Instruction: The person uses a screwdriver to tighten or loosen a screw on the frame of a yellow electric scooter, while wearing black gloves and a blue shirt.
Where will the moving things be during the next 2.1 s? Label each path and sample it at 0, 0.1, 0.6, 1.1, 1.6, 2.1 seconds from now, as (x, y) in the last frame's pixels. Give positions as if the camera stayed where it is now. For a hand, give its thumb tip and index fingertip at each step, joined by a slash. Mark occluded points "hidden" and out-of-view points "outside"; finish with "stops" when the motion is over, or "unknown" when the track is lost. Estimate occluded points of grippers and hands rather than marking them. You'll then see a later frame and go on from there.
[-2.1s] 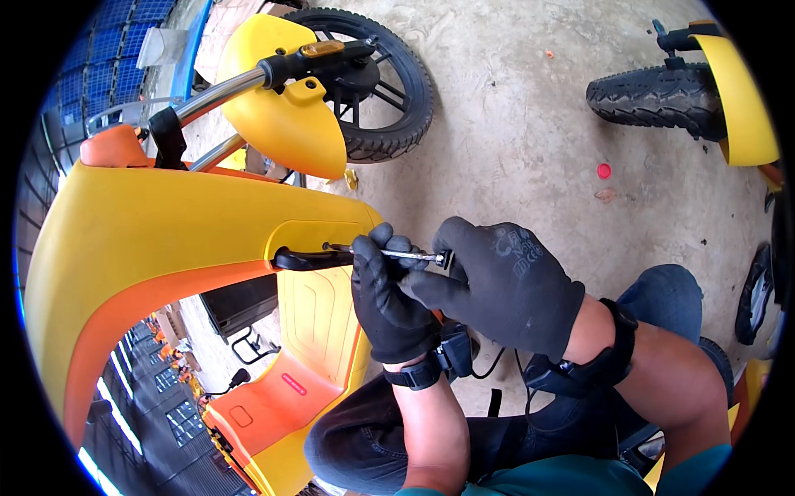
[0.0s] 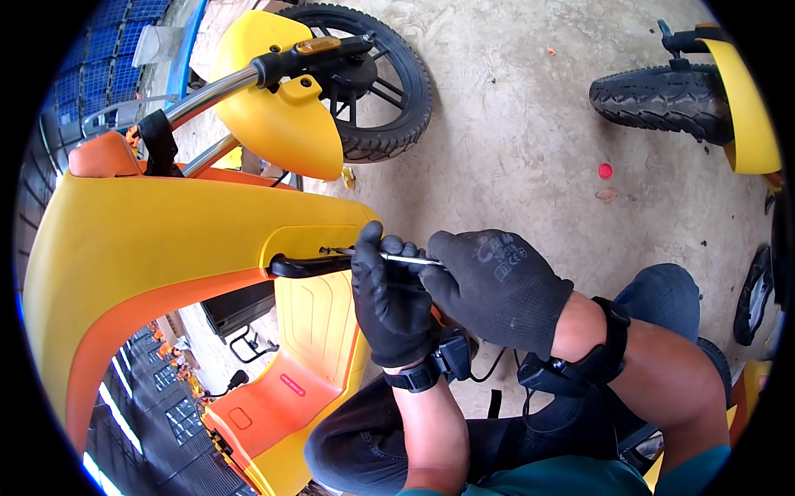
metal screwdriver: (393, 257) (397, 255) (386, 290) (351, 303) (350, 303) (355, 357)
left hand: (362, 257)/(375, 229) (368, 254)/(384, 226) (364, 289)/(369, 261) (338, 298)/(338, 282) (339, 299)/(337, 281) (331, 333)/(340, 308)
right hand: (435, 271)/(450, 264) (439, 273)/(454, 267) (405, 204)/(425, 217) (337, 242)/(356, 247) (350, 230)/(360, 238) (393, 181)/(379, 180)

